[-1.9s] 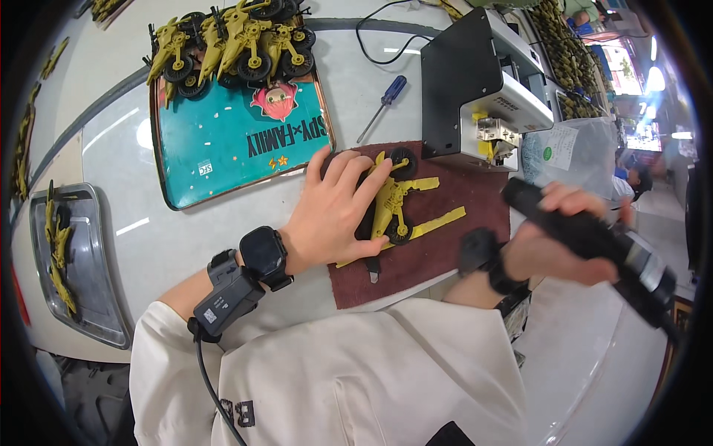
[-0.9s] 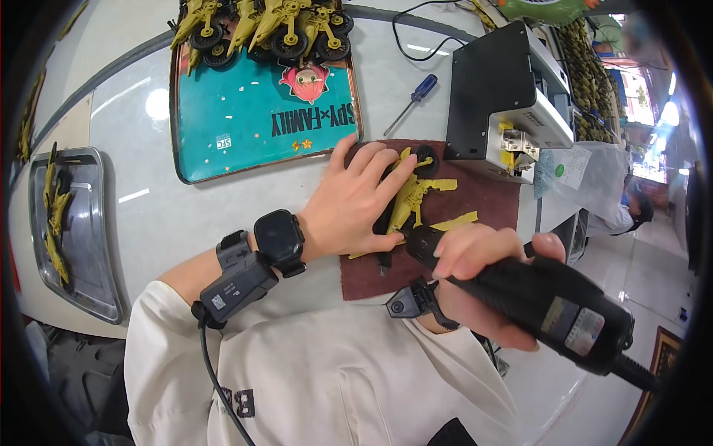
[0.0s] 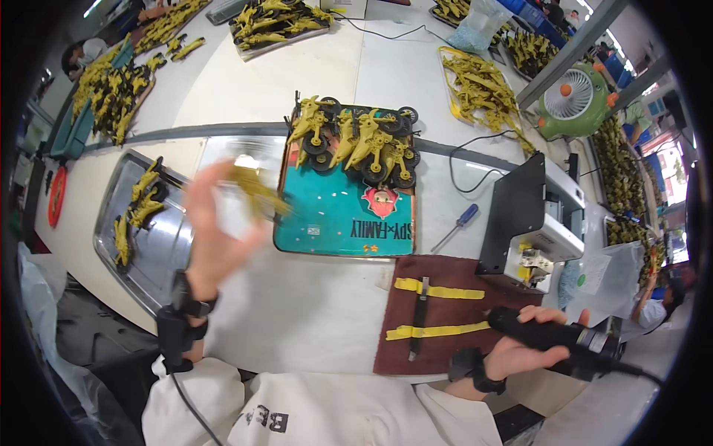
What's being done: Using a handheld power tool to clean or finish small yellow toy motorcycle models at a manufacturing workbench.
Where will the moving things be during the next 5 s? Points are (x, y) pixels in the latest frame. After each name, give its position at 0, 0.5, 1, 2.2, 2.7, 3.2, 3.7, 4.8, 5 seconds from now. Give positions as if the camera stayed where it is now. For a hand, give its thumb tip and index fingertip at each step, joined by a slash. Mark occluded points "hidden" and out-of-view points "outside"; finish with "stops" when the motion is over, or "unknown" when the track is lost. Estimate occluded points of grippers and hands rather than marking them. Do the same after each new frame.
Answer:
black electric screwdriver: (554, 338) (548, 331) (553, 326) (541, 350) (536, 337) (530, 328) (601, 285) (529, 326) (525, 306)
yellow toy motorcycle: (252, 185) (151, 215) stops
yellow toy motorcycle: (310, 123) (310, 123) (307, 132) (442, 304) stops
left hand: (254, 218)/(231, 162) (299, 148)/(331, 88) (288, 151)/(307, 98) (426, 334)/(449, 280) (425, 335)/(449, 280) (427, 335)/(452, 281) (426, 333)/(448, 281) stops
right hand: (570, 355)/(584, 305) (561, 343)/(565, 302) (569, 347)/(569, 296) (554, 407)/(564, 297) (543, 402)/(561, 293) (538, 389)/(530, 292) (636, 315)/(624, 249) (557, 389)/(562, 274) (534, 373)/(535, 262)

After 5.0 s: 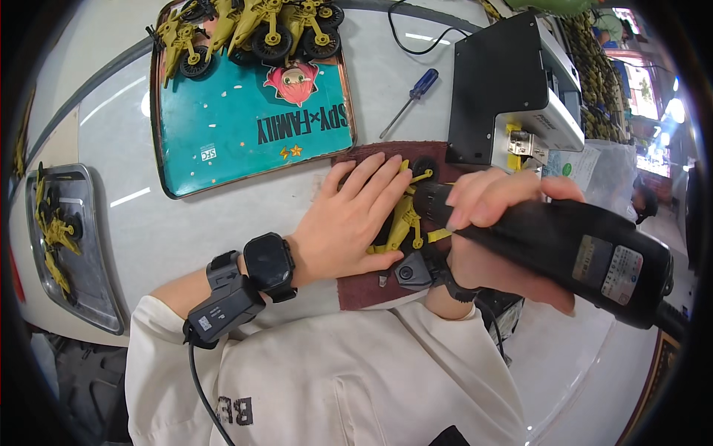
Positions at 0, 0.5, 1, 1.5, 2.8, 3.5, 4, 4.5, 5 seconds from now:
black electric screwdriver: (548, 237) (600, 272) (584, 270) (565, 184) (583, 225) (585, 266) (617, 252) (584, 269) (567, 221)
right hand: (556, 332)/(565, 171) (607, 353)/(640, 241) (600, 337)/(615, 218) (593, 231)/(544, 119) (612, 310)/(617, 175) (605, 340)/(623, 211) (634, 341)/(661, 227) (596, 356)/(637, 213) (595, 302)/(602, 164)

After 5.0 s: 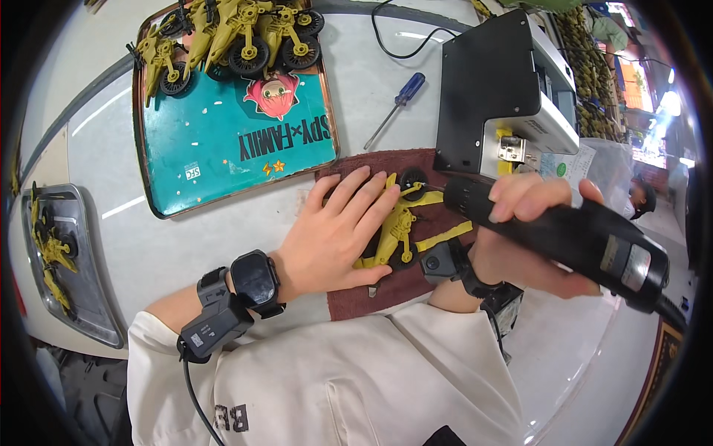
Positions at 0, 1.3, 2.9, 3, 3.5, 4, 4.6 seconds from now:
black electric screwdriver: (560, 234) (591, 257) (615, 202) (600, 240) (513, 340) (517, 262) (541, 190)
yellow toy motorcycle: (398, 222) (399, 225) (397, 224) (397, 224) (401, 227) (394, 226) (325, 393)
left hand: (386, 268)/(396, 189) (387, 265)/(399, 186) (381, 264)/(397, 186) (382, 266)/(397, 186) (374, 262)/(402, 188) (380, 258)/(398, 184) (317, 407)/(293, 372)
right hand: (588, 317)/(599, 174) (619, 338)/(626, 225) (653, 278)/(634, 178) (628, 323)/(622, 217) (498, 414)/(514, 323) (542, 365)/(531, 267) (527, 305)/(568, 273)

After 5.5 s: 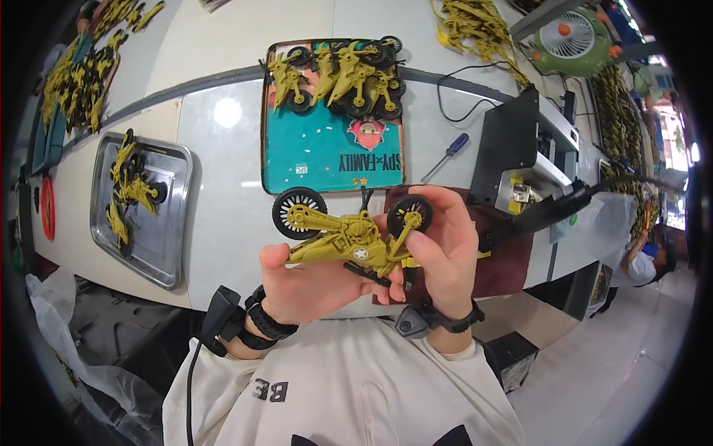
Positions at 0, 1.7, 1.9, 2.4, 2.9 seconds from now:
yellow toy motorcycle: (351, 237) (471, 271) (483, 275) (488, 288) (457, 307)
left hand: (273, 245)/(389, 223) (437, 286)/(493, 258) (458, 297)/(505, 264) (454, 312)/(511, 270) (422, 352)/(460, 278)
right hand: (410, 238)/(413, 193) (504, 250)/(488, 227) (508, 251)/(494, 231) (524, 256)/(504, 234) (493, 283)/(472, 282)

